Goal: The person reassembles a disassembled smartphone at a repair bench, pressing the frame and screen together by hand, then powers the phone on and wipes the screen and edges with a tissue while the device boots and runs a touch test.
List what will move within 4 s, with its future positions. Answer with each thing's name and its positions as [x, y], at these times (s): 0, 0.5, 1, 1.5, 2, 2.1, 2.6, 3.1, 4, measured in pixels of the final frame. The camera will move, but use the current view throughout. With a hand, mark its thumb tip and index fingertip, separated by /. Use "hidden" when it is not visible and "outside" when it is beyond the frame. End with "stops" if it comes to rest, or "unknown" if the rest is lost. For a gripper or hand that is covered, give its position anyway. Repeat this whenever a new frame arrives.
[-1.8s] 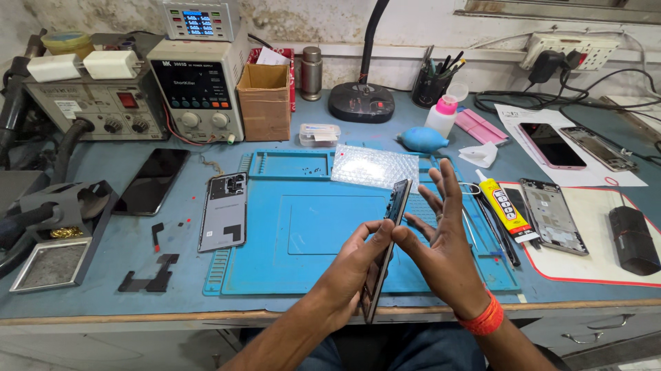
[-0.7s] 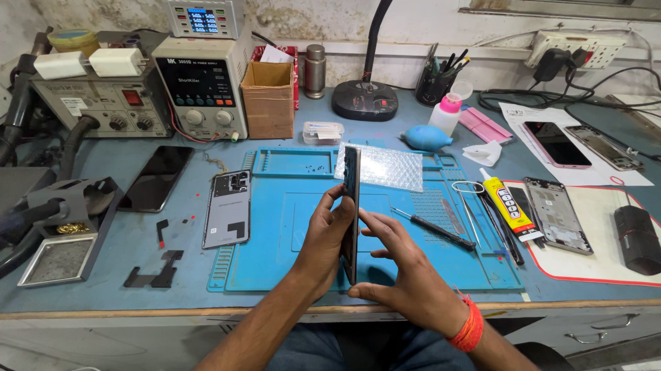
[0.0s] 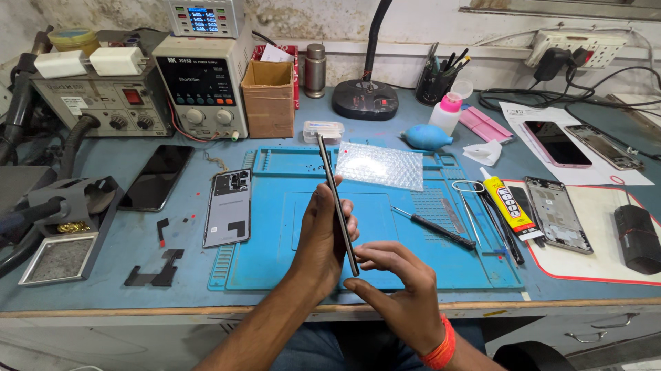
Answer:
black Infinix smartphone without back cover: [338, 204] [341, 205] [342, 206] [329, 214] [326, 221] [326, 220] [341, 211] [343, 212] [346, 208]
left hand: [318, 188]/[344, 181] [324, 189]/[345, 181] [325, 189]/[347, 183] [298, 204]/[332, 191] [291, 215]/[329, 186] [291, 216]/[328, 185] [322, 199]/[336, 181] [327, 202]/[338, 181] [339, 191]/[351, 181]
right hand: [347, 284]/[357, 248] [353, 281]/[366, 257] [359, 283]/[367, 262] [373, 277]/[385, 259] [377, 282]/[399, 264] [376, 282]/[390, 272] [384, 279]/[380, 263] [384, 276]/[378, 264] [350, 278]/[352, 247]

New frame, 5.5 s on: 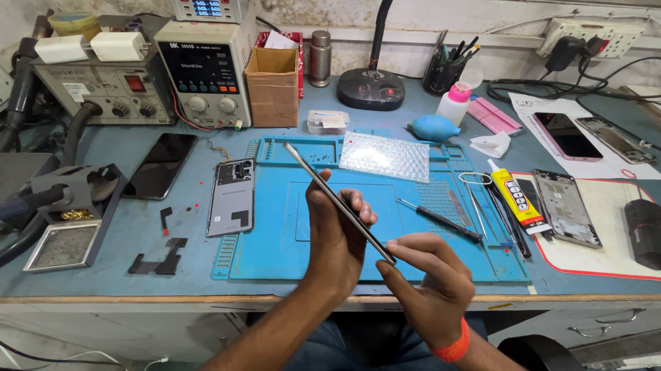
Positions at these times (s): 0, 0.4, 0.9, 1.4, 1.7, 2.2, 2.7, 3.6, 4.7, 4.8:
black Infinix smartphone without back cover: [340, 203] [342, 221] [343, 224] [345, 226] [349, 243] [352, 252] [351, 246] [346, 206] [321, 206] [322, 207]
left hand: [311, 197]/[331, 170] [308, 215]/[336, 174] [306, 215]/[336, 181] [305, 211]/[344, 182] [291, 215]/[353, 184] [292, 221]/[366, 185] [290, 214]/[369, 168] [294, 228]/[374, 149] [258, 209]/[337, 146] [259, 210]/[337, 147]
right hand: [378, 265]/[392, 244] [390, 280]/[412, 266] [393, 283]/[419, 276] [390, 303]/[423, 287] [382, 320]/[417, 302] [381, 339]/[407, 336] [386, 324]/[408, 330] [361, 309]/[401, 241] [370, 292]/[382, 226] [369, 293]/[382, 223]

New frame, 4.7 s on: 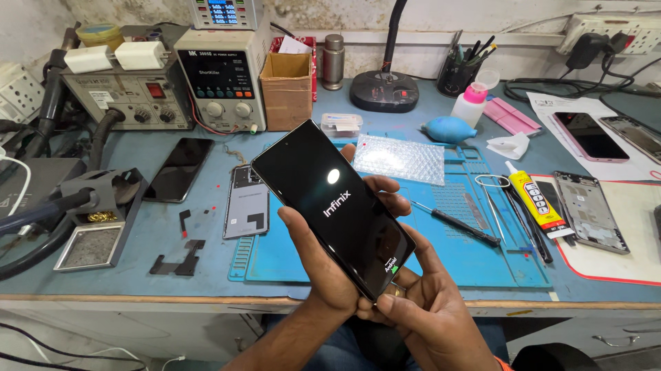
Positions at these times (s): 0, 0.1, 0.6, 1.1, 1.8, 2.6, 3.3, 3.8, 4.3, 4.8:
black Infinix smartphone without back cover: [335, 209] [335, 210] [332, 213] [329, 212] [319, 223] [370, 224] [380, 220] [368, 230] [404, 243] [409, 246]
left hand: [272, 212]/[350, 149] [273, 213]/[351, 150] [270, 212]/[345, 152] [272, 220]/[344, 154] [277, 225]/[316, 168] [410, 244]/[379, 181] [391, 219]/[392, 200] [382, 233]/[376, 216] [428, 231]/[418, 213] [434, 229]/[426, 213]
right hand: [384, 296]/[396, 229] [383, 297]/[396, 226] [384, 298]/[397, 227] [386, 301]/[396, 230] [412, 289]/[388, 224] [442, 201]/[430, 190] [400, 234]/[404, 203] [398, 247]/[398, 221] [450, 249]/[438, 236] [454, 252]/[443, 239]

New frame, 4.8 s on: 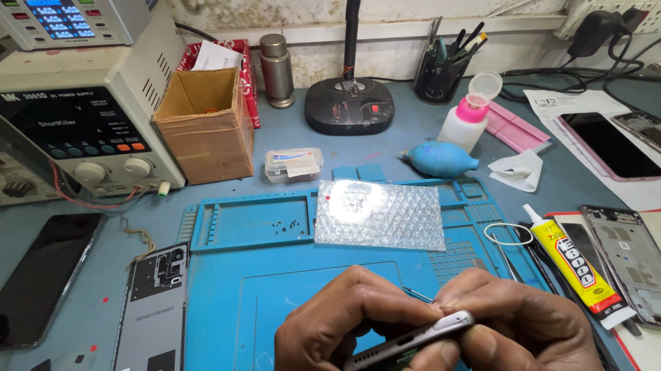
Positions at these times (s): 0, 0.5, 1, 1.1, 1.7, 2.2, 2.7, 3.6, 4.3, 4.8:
black Infinix smartphone without back cover: [410, 344] [399, 331] [393, 326] [394, 328] [394, 338] [394, 342] [395, 345] [391, 346] [393, 342] [395, 348]
left hand: [450, 344]/[434, 315] [429, 334]/[426, 312] [417, 329]/[417, 308] [414, 334]/[417, 308] [405, 353]/[406, 322] [409, 364]/[405, 326] [416, 368]/[413, 328] [416, 370]/[412, 327] [423, 364]/[416, 323] [430, 355]/[423, 323]
right hand: [468, 331]/[450, 311] [468, 324]/[443, 304] [467, 342]/[443, 306] [456, 358]/[435, 312] outside/[442, 341] outside/[438, 348] outside/[438, 344] outside/[436, 339] outside/[443, 338] [473, 355]/[446, 331]

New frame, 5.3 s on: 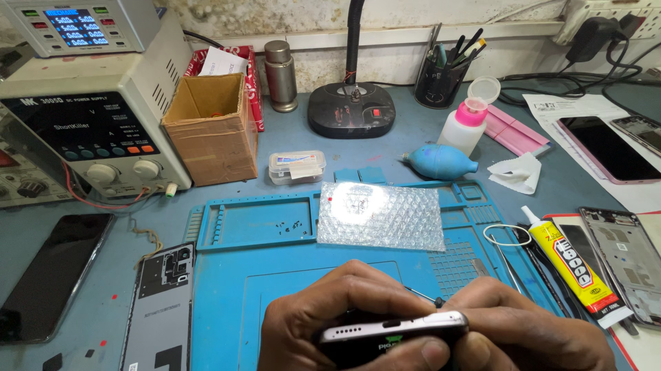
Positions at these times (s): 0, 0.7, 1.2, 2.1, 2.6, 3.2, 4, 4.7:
black Infinix smartphone without back cover: [393, 338] [375, 324] [375, 328] [371, 322] [367, 287] [337, 328] [342, 327] [349, 304]
yellow E8000 glue tube: [575, 265] [575, 265] [575, 265] [575, 265] [575, 265] [558, 247] [561, 252] [574, 263]
left hand: [432, 345]/[424, 313] [393, 309]/[391, 288] [379, 293]/[385, 280] [379, 281]/[381, 265] [396, 336]/[339, 215] outside/[364, 282] outside/[370, 290] [354, 346]/[392, 288]
right hand: [464, 341]/[440, 321] [437, 353]/[418, 302] [425, 361]/[412, 298] [413, 334]/[406, 281] [393, 292]/[398, 249] [537, 256]/[564, 232] [549, 243]/[570, 210] [423, 309]/[407, 277]

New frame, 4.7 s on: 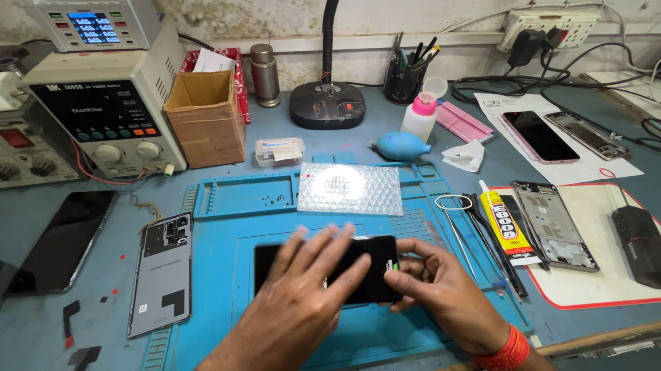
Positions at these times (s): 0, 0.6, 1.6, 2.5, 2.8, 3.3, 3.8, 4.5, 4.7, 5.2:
black Infinix smartphone without back cover: [327, 272] [344, 230] [322, 267] [346, 230] [344, 230] [339, 253] [337, 261] [337, 265] [339, 263] [343, 263]
white folded tissue: [465, 157] [465, 157] [465, 157] [465, 157] [465, 157] [465, 157] [465, 157] [479, 147] [477, 140] [446, 96]
left hand: [332, 307]/[362, 251] [339, 249]/[331, 222] [228, 245]/[275, 228] [332, 253]/[322, 215] [329, 247]/[319, 210] [345, 267]/[318, 216] [337, 267]/[318, 224] [337, 266]/[316, 230] [337, 264]/[318, 229] [345, 266]/[322, 231]
right hand: [391, 274]/[379, 250] [382, 285]/[395, 254] [386, 295]/[387, 281] [389, 275]/[381, 245] [402, 264]/[376, 250] [381, 263]/[384, 275] [476, 157]/[480, 145] [473, 124]/[459, 131] [471, 115]/[460, 128] [435, 92]/[438, 77]

